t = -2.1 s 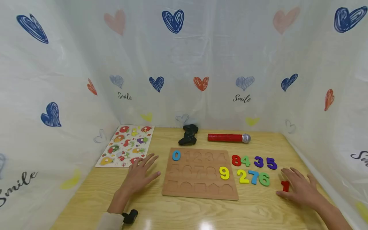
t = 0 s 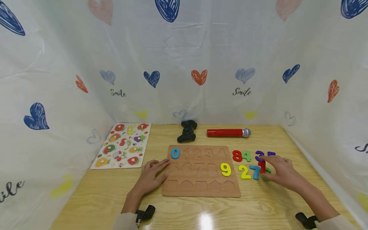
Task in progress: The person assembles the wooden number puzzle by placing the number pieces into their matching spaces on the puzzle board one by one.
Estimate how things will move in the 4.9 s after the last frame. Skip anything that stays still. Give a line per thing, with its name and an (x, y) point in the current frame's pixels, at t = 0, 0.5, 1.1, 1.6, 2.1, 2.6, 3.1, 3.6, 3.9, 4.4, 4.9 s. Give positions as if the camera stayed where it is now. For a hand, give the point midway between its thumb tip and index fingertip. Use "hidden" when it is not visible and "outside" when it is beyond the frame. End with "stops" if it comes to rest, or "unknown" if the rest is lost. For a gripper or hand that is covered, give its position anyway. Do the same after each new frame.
red number 1 piece: (263, 167) (251, 163) (240, 161) (233, 159) (226, 157) (219, 156) (213, 155) (206, 154) (203, 153) (197, 153) (192, 153)
right hand: (261, 169) (249, 165) (238, 162) (232, 161) (224, 159) (217, 158) (210, 157) (204, 157) (200, 155) (194, 155) (189, 154)

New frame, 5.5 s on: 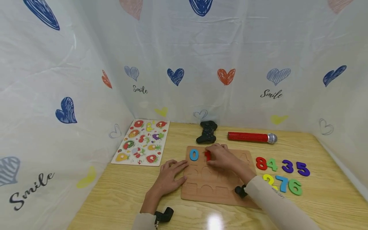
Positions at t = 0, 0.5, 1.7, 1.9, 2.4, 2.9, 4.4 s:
yellow number 2 piece: (270, 181) (270, 181) (270, 181) (270, 181) (270, 181) (270, 181) (279, 184)
right hand: (204, 158) (202, 158) (224, 160) (230, 163) (243, 168) (253, 173) (267, 183)

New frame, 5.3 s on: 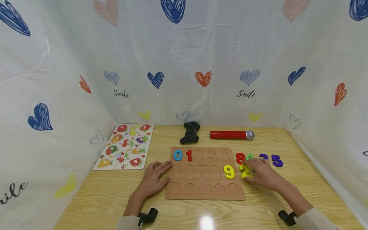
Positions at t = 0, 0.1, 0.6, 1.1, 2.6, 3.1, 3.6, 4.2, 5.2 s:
yellow number 2 piece: (246, 171) (245, 170) (239, 166) (232, 163) (219, 158) (214, 157) (210, 156) (206, 156) (200, 155)
right hand: (242, 172) (242, 172) (237, 168) (230, 165) (217, 160) (211, 159) (207, 159) (202, 158) (197, 158)

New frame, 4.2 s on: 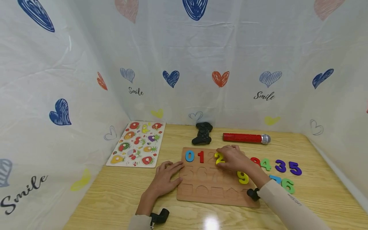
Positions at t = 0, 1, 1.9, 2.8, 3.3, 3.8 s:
right hand: (216, 160) (209, 160) (216, 159) (242, 164) (254, 166) (263, 166)

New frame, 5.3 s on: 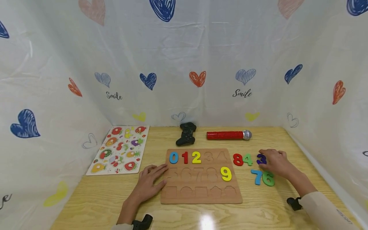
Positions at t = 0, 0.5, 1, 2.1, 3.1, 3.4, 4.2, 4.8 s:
purple number 3 piece: (262, 159) (261, 158) (258, 158) (248, 157) (238, 156) (234, 156) (227, 156) (222, 156)
right hand: (259, 160) (260, 160) (257, 160) (246, 159) (236, 158) (232, 157) (225, 159) (219, 159)

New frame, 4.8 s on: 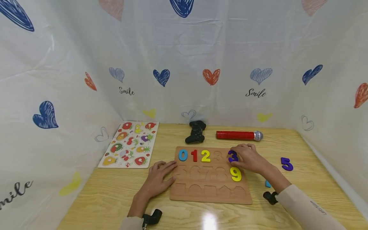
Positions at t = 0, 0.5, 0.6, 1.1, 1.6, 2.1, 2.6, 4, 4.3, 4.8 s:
purple number 3 piece: (233, 156) (229, 156) (228, 156) (225, 156) (221, 156) (219, 155) stops
right hand: (230, 159) (226, 158) (225, 158) (222, 159) (218, 158) (216, 157) (215, 158) (237, 162) (242, 162) (248, 163)

